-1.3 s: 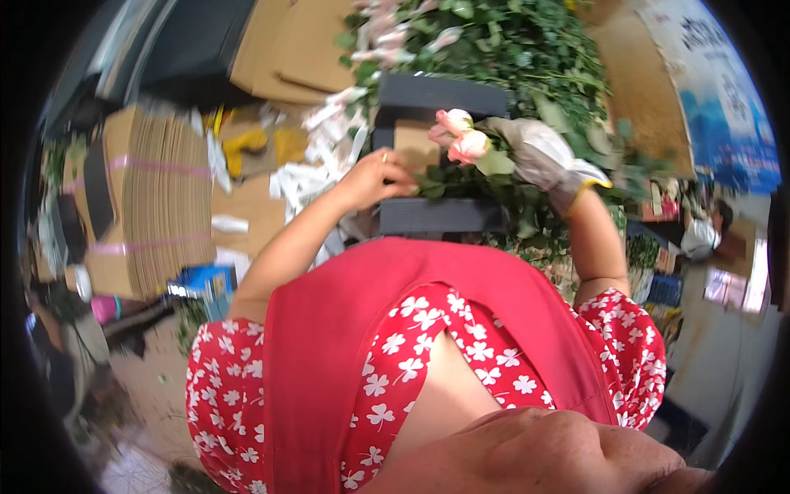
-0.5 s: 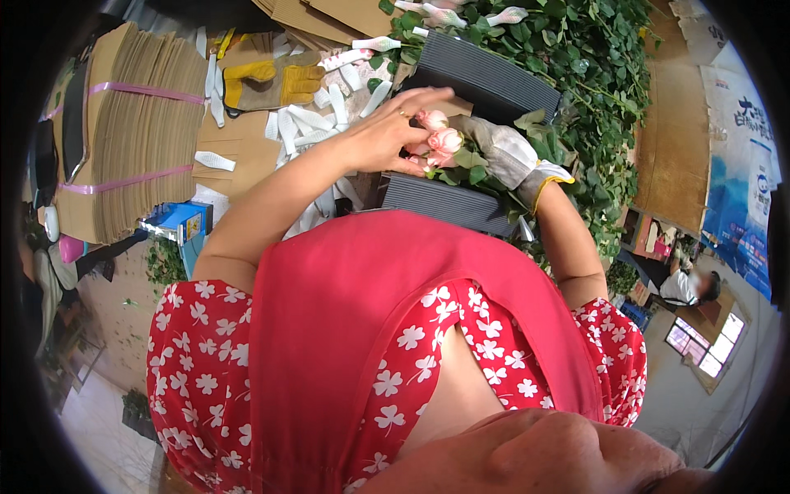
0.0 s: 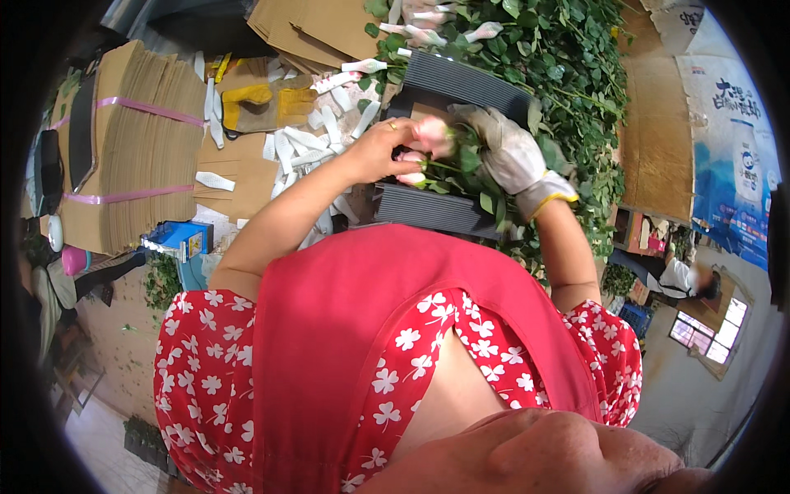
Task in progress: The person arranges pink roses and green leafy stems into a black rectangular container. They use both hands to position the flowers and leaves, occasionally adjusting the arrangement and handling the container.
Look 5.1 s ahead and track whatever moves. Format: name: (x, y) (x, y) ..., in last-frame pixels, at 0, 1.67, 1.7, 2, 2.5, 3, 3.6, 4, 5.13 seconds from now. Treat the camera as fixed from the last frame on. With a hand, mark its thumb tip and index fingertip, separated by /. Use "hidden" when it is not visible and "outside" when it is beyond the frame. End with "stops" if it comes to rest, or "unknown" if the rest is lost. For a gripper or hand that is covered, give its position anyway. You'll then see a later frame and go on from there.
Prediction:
bunch of pink roses: (434, 138) (421, 135) (421, 134) (419, 139) (415, 142) (419, 141) (421, 136) (419, 131) hidden
left hand: (414, 170)/(425, 147) (415, 156)/(422, 133) (415, 155)/(424, 133) (414, 151)/(423, 126) (379, 130)/(387, 111) (411, 174)/(416, 141) (416, 174)/(420, 141) (393, 160)/(398, 129) (420, 187)/(443, 145)
right hand: (476, 138)/(464, 110) (470, 139)/(448, 115) (470, 139)/(448, 115) (474, 147)/(460, 117) (421, 152)/(416, 145) (430, 176)/(438, 167) (446, 140)/(454, 138) (492, 131)/(500, 102) (450, 162)/(449, 163)

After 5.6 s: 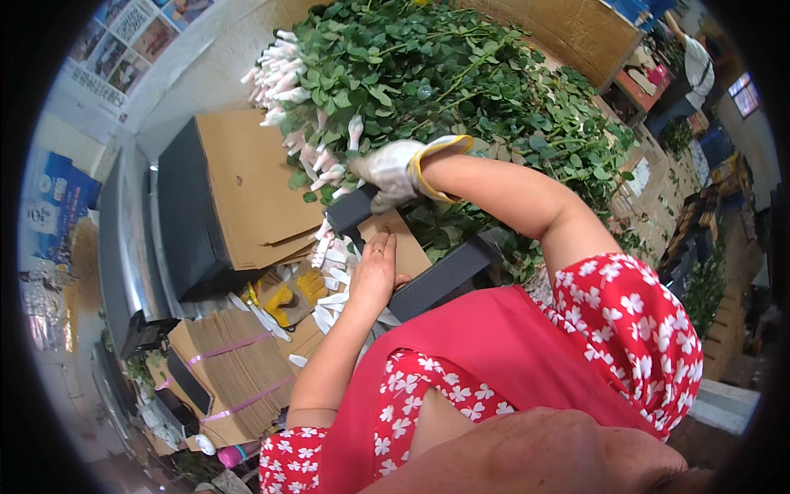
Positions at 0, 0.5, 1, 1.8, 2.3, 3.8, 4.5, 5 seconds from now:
black corrugated bouquet wrapper: (407, 245) (411, 236) (415, 240) (397, 245) (399, 249) (392, 244) (392, 247) (391, 251)
grey metal stapler: hidden hidden hidden hidden (370, 320) (391, 320) (390, 306) (342, 258)
left hand: (406, 278)/(392, 241) (389, 279)/(394, 239) (355, 272)/(368, 245) (399, 252)/(396, 238) (394, 327)/(369, 326) (386, 343)/(372, 316) (376, 327)/(377, 301) (329, 263)/(331, 245)
right hand: (378, 204)/(365, 185) (423, 298)/(403, 283) (387, 244)/(381, 233) (434, 240)/(401, 204) (376, 247)/(370, 234) (390, 217)/(372, 218) (391, 219)/(374, 219) (395, 224)/(376, 225)

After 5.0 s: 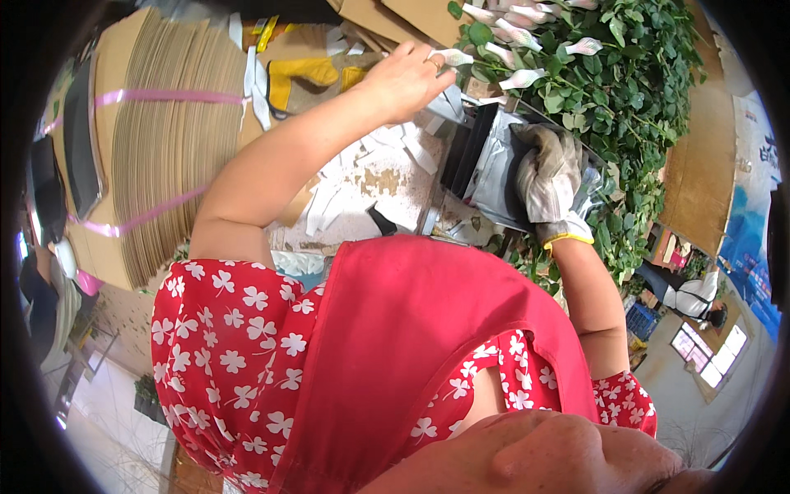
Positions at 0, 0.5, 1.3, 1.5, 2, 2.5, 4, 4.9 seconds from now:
black corrugated bouquet wrapper: (518, 169) (548, 179) (538, 171) (537, 174) (536, 173) (578, 214) (542, 185) (526, 191)
grey metal stapler: (438, 99) (420, 62) (616, 192) (594, 206) (579, 196) (561, 145) hidden hidden
left hand: (417, 86)/(443, 74) (399, 83)/(410, 47) (532, 205)/(564, 180) (533, 206)/(565, 176) (531, 204)/(561, 170) (554, 177)/(542, 99) (535, 168)/(552, 153) (275, 241)/(275, 229)
right hand: (542, 152)/(530, 131) (531, 148)/(525, 128) (614, 223)/(625, 177) (605, 230)/(603, 200) (591, 220)/(589, 192) (575, 221)/(572, 167) (608, 232)/(610, 220) (224, 243)/(213, 225)

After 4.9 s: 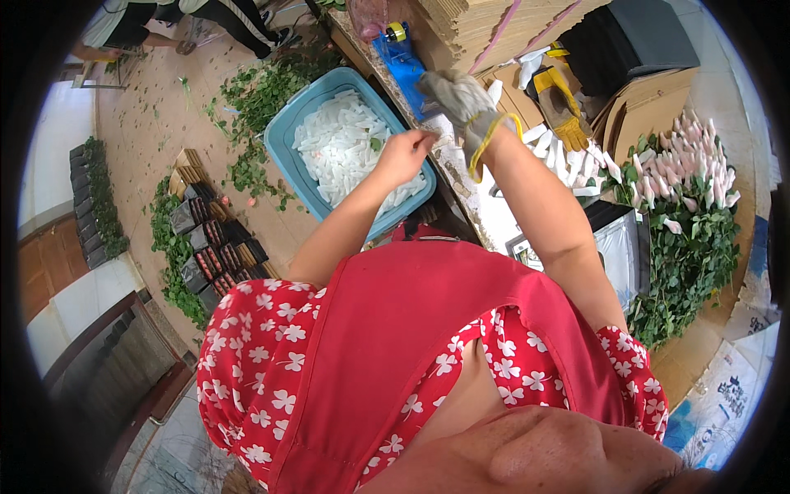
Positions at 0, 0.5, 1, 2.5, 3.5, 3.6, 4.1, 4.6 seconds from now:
black corrugated bouquet wrapper: (611, 253) (611, 253) (605, 257) (615, 260) (624, 269) (624, 262) (607, 257) (660, 366)
left hand: (429, 143)/(429, 139) (426, 124)/(428, 127) (638, 293)/(641, 288) (434, 121)/(438, 110) (614, 223)/(635, 203) (611, 214)/(623, 183) (567, 157)/(566, 157) (662, 229)/(644, 259)
right hand: (432, 95)/(431, 79) (478, 209)/(473, 217) (586, 315)/(585, 307) (449, 117)/(441, 116) (607, 280)/(607, 283) (610, 294)/(611, 296) (580, 222)/(588, 210) (626, 397)/(645, 395)

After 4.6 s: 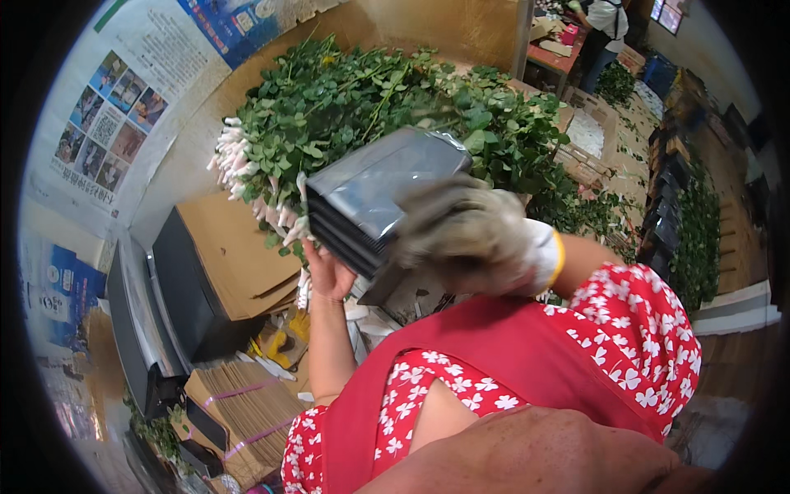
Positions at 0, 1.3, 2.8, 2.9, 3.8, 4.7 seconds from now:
black corrugated bouquet wrapper: (385, 198) (712, 396) (602, 488) (603, 488) hidden hidden
left hand: (303, 243)/(343, 226) (655, 315)/(688, 311) (559, 437)/(560, 436) (558, 437)/(559, 436) outside (327, 344)/(303, 346)
right hand: (428, 261)/(403, 251) (707, 377)/(710, 354) outside outside (628, 257)/(624, 248) (404, 143)/(396, 141)

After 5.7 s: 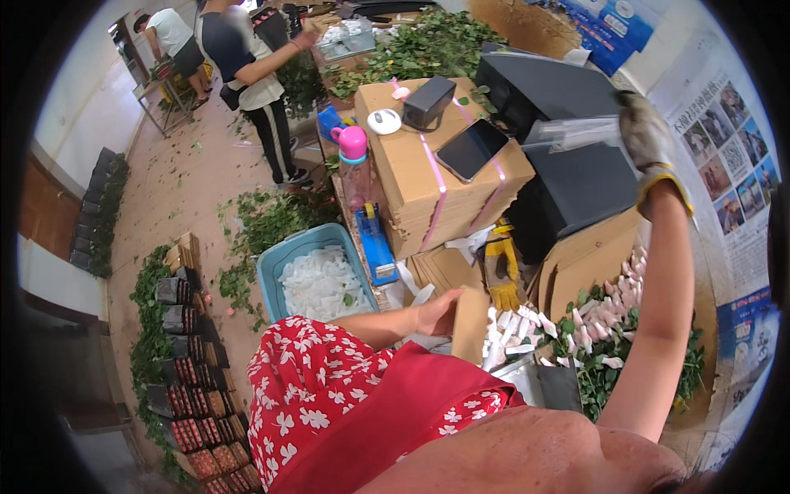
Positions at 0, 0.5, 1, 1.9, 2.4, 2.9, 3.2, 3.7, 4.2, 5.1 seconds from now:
black corrugated sheet: (580, 183) (577, 187) (592, 180) (566, 381) (529, 398) (521, 396) (525, 401) (512, 408) (505, 401) (537, 397)
small brown cardboard insert: (469, 325) (436, 335) (430, 331) (539, 401) (509, 387) (557, 457) (519, 386) (515, 388) (512, 379) (512, 379)
left hand: (469, 292)/(489, 307) (445, 334)/(443, 332) (434, 338)/(434, 333) (537, 401)/(539, 401) (500, 384)/(501, 379) (492, 377)/(510, 387) (503, 362)/(507, 366) (488, 386)/(510, 392) (487, 376)/(511, 383) (485, 386)/(511, 393)
right hand: (616, 112)/(613, 94) (595, 161)/(599, 151) (546, 108)/(545, 102) (565, 492)/(566, 480) (521, 412)/(516, 405) (551, 477)/(550, 479) (505, 413)/(505, 405) (517, 395)/(502, 405) (511, 386)/(499, 397) (509, 427)/(516, 421)

